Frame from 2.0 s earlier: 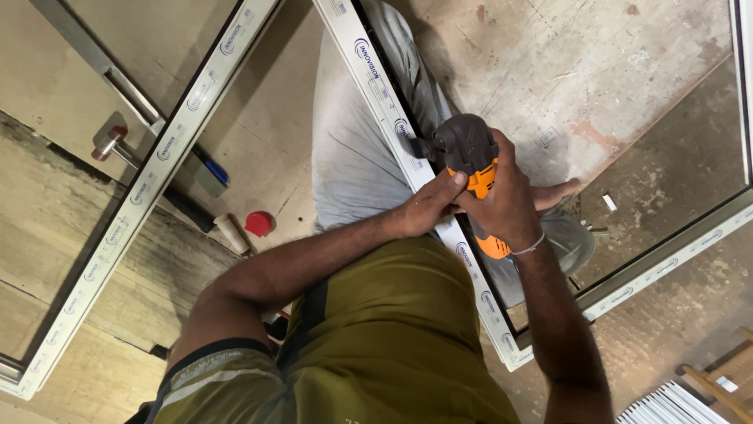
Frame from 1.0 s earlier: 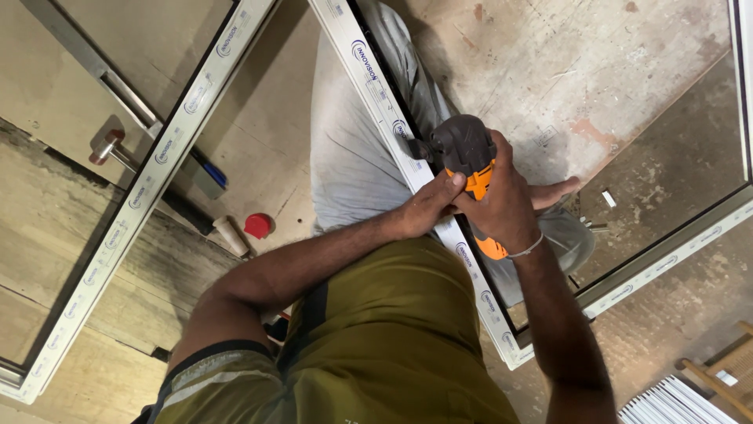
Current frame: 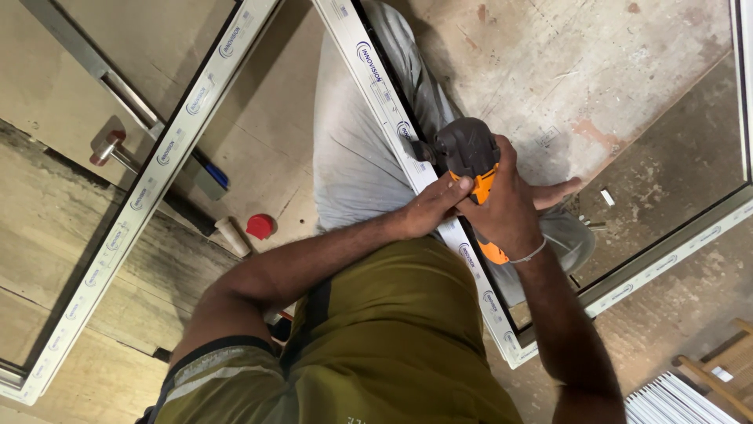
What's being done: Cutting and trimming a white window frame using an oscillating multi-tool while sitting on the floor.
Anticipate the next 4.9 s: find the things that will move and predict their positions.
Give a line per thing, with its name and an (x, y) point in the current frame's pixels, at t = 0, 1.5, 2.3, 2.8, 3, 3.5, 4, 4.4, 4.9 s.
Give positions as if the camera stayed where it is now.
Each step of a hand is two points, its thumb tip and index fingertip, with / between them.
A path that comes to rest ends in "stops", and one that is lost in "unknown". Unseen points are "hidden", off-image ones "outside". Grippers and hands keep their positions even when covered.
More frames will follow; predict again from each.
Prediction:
orange and black oscillating multi-tool: (480, 184) (477, 173) (473, 168) (473, 163) (471, 162) (471, 159) (469, 154) (468, 150) (465, 146)
left hand: (465, 179)/(490, 168) (461, 169)/(489, 159) (459, 164)/(487, 155) (458, 159)/(484, 147) (457, 157)/(485, 145) (456, 153)/(483, 142) (453, 149)/(486, 147) (451, 146)/(485, 147) (449, 144)/(486, 146)
right hand: (454, 189)/(498, 133) (451, 180)/(491, 121) (448, 176)/(489, 116) (446, 171)/(488, 112) (445, 170)/(486, 111) (445, 167)/(486, 106) (444, 161)/(486, 101) (444, 157)/(486, 97) (440, 153)/(482, 93)

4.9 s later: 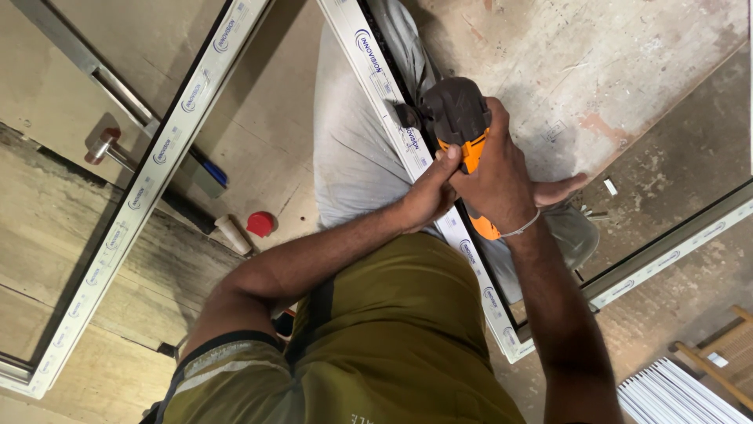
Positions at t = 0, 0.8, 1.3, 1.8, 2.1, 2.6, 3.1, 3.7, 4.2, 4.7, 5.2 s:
orange and black oscillating multi-tool: (469, 150) (467, 143) (465, 141) (463, 137) (462, 135) (460, 134) (458, 131) (455, 128) stops
left hand: (453, 147)/(490, 148) (446, 144)/(487, 138) (444, 141)/(485, 134) (440, 140)/(481, 129) (439, 142)/(480, 131) (435, 138)/(479, 125) (434, 139)/(479, 124) (432, 138)/(472, 118) stops
right hand: (443, 157)/(487, 95) (442, 151)/(486, 89) (440, 147)/(485, 84) (436, 144)/(485, 81) (434, 142)/(484, 80) (432, 141)/(482, 77) (431, 137)/(481, 73) (430, 134)/(479, 69) stops

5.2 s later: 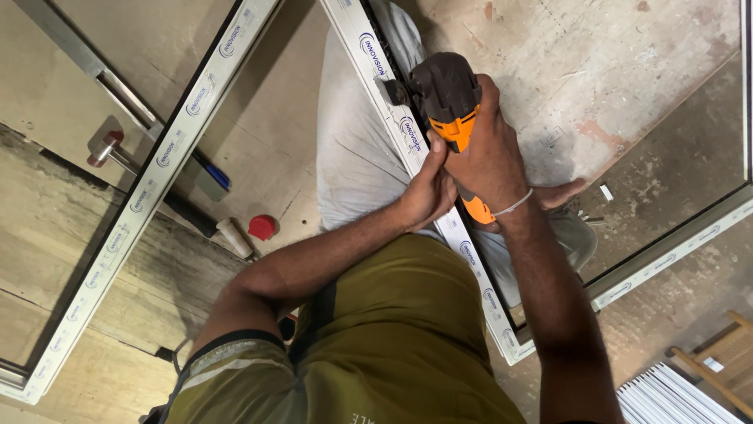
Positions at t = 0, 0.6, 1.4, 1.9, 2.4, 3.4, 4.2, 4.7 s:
orange and black oscillating multi-tool: (456, 131) (458, 132) (469, 142) (482, 170) stops
left hand: (437, 138)/(478, 120) (435, 141)/(479, 125) (450, 162)/(477, 168) (474, 173)/(501, 182) (470, 166)/(500, 193) (467, 164)/(502, 177) stops
right hand: (433, 136)/(480, 72) (435, 138)/(479, 73) (447, 152)/(491, 83) (465, 186)/(503, 117) stops

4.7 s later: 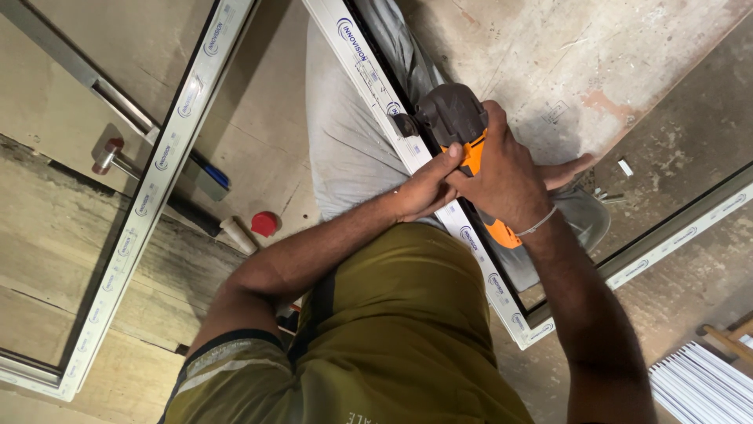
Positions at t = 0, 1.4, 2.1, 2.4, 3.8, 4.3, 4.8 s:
left hand: (453, 145)/(495, 152) (452, 143)/(485, 167) (460, 146)/(496, 154) (462, 149)/(496, 152) (450, 140)/(491, 141) (450, 141)/(491, 143) (449, 139)/(486, 132)
right hand: (452, 169)/(488, 100) (451, 166)/(484, 102) (451, 164)/(483, 101) (450, 164)/(483, 101) (447, 162)/(485, 92) (446, 164)/(485, 93) (441, 153)/(477, 93)

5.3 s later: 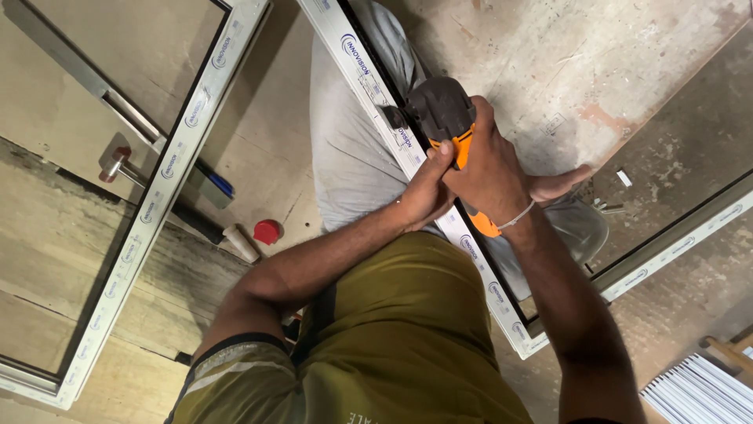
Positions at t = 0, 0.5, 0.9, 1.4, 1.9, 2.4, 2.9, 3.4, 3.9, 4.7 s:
orange and black oscillating multi-tool: (459, 147) (458, 143) (457, 143) (456, 141) (453, 139) (458, 140) (451, 130) (449, 130) (452, 134) (444, 121)
left hand: (445, 143)/(483, 139) (441, 140)/(480, 135) (440, 140)/(480, 138) (438, 139)/(479, 135) (434, 134)/(478, 132) (440, 136)/(474, 127) (432, 128)/(469, 123) (429, 128)/(469, 121) (433, 130)/(470, 122) (427, 117)/(464, 109)
right hand: (435, 154)/(475, 95) (434, 152)/(476, 91) (435, 154)/(475, 92) (435, 153)/(473, 91) (437, 150)/(469, 88) (434, 148)/(470, 88) (427, 139)/(466, 76) (427, 140)/(466, 76) (427, 140)/(465, 78) (422, 128)/(463, 64)

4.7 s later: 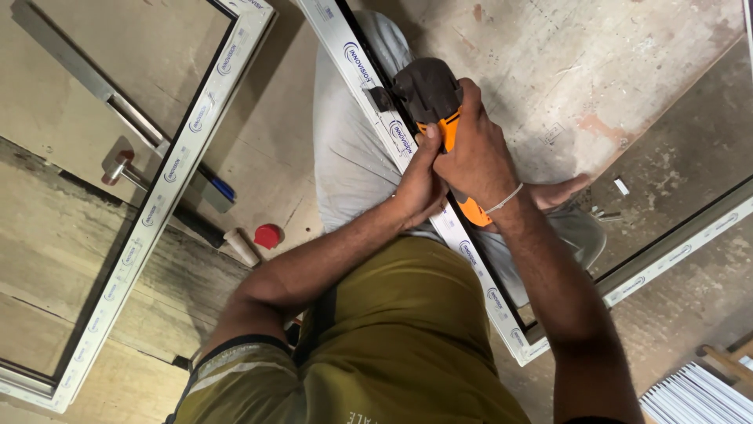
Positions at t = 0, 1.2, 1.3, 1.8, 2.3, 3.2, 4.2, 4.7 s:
orange and black oscillating multi-tool: (446, 132) (439, 129) (441, 128) (439, 121) (450, 138) (567, 154) outside (583, 313)
white window frame: (407, 159) (407, 159) (407, 159) (407, 159) (407, 159) (412, 158) (501, 201) (529, 202)
left hand: (429, 127)/(465, 120) (425, 129)/(470, 127) (425, 129)/(469, 124) (419, 133)/(461, 130) (440, 146)/(471, 152) (375, 180)/(397, 101) (504, 236)/(495, 180) (511, 220)/(521, 180)
right hand: (424, 138)/(464, 77) (426, 140)/(460, 76) (429, 138)/(460, 74) (414, 127)/(452, 67) (423, 146)/(462, 84) (535, 154)/(599, 111) (658, 408)/outside (570, 302)/(612, 294)

